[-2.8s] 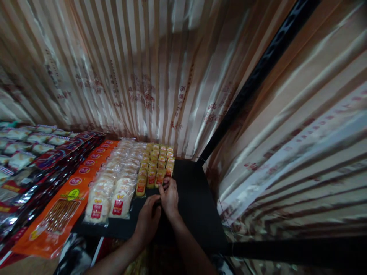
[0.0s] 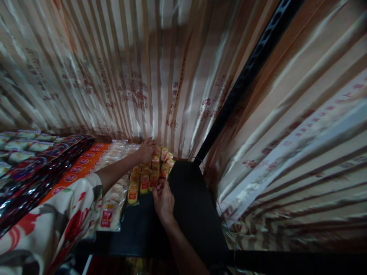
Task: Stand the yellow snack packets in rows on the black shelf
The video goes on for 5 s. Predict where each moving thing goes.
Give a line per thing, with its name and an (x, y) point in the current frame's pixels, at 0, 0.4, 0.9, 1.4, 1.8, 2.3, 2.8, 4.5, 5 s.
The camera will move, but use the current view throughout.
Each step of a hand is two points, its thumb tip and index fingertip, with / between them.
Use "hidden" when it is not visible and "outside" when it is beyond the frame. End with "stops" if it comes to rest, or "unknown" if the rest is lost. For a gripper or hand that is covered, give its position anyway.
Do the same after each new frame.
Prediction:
right hand: (157, 188)/(157, 185) (157, 188)/(157, 185) (156, 188)/(157, 184) (155, 186)/(159, 178) (158, 185)/(158, 180) (158, 185)/(153, 181) (172, 175)/(179, 167) (170, 164)/(169, 158) (170, 164)/(169, 157)

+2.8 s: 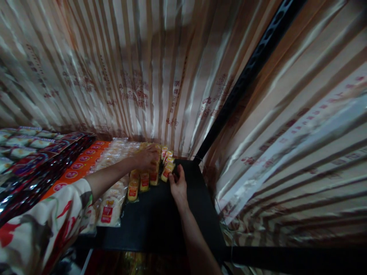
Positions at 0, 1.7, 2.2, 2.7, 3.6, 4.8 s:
left hand: (155, 168)/(157, 161) (155, 158)/(160, 159) (166, 152)/(169, 150) (165, 154)/(166, 154) (163, 158)/(166, 159) (164, 194)/(164, 191)
right hand: (172, 173)/(179, 165) (170, 162)/(170, 156) (170, 162)/(169, 155) (171, 162)/(170, 155) (173, 166)/(170, 164) (168, 164)/(165, 158)

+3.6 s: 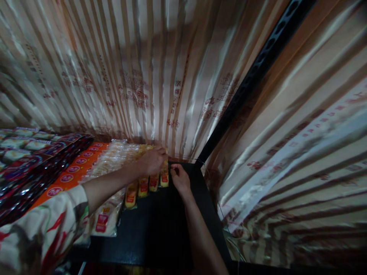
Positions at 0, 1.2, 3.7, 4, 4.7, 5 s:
yellow snack packet: hidden hidden hidden hidden (108, 265) (141, 236)
left hand: (163, 162)/(166, 163) (163, 200)/(164, 196) outside outside outside/(103, 262) (122, 252)/(131, 225)
right hand: (174, 170)/(171, 167) (168, 167)/(165, 161) outside/(113, 262) unknown

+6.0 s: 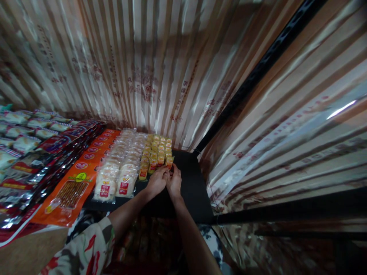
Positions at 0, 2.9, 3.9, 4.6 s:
yellow snack packet: hidden hidden (104, 252) (167, 188)
left hand: (165, 174)/(169, 168) (109, 237)/(113, 234) (101, 247)/(104, 249) (160, 191)/(165, 183)
right hand: (168, 171)/(172, 163) (120, 232)/(114, 226) (105, 273)/(107, 242) (163, 194)/(167, 187)

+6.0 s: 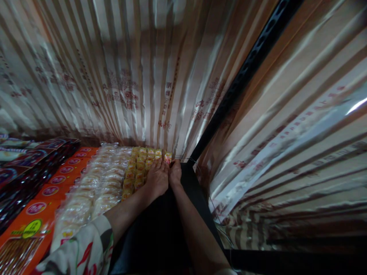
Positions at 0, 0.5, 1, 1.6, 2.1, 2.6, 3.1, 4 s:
left hand: (167, 177)/(167, 166) (166, 176)/(167, 165) (169, 190)/(173, 180) outside outside outside outside outside
right hand: (167, 163)/(170, 162) (168, 165)/(166, 164) (172, 181)/(170, 176) outside unknown

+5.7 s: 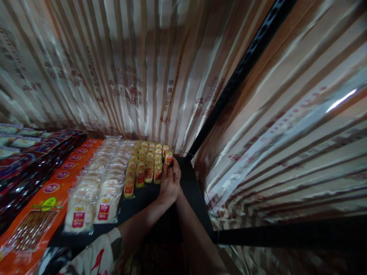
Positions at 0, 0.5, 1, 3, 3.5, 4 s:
yellow snack packet: hidden (166, 158) (166, 158) (162, 165) stops

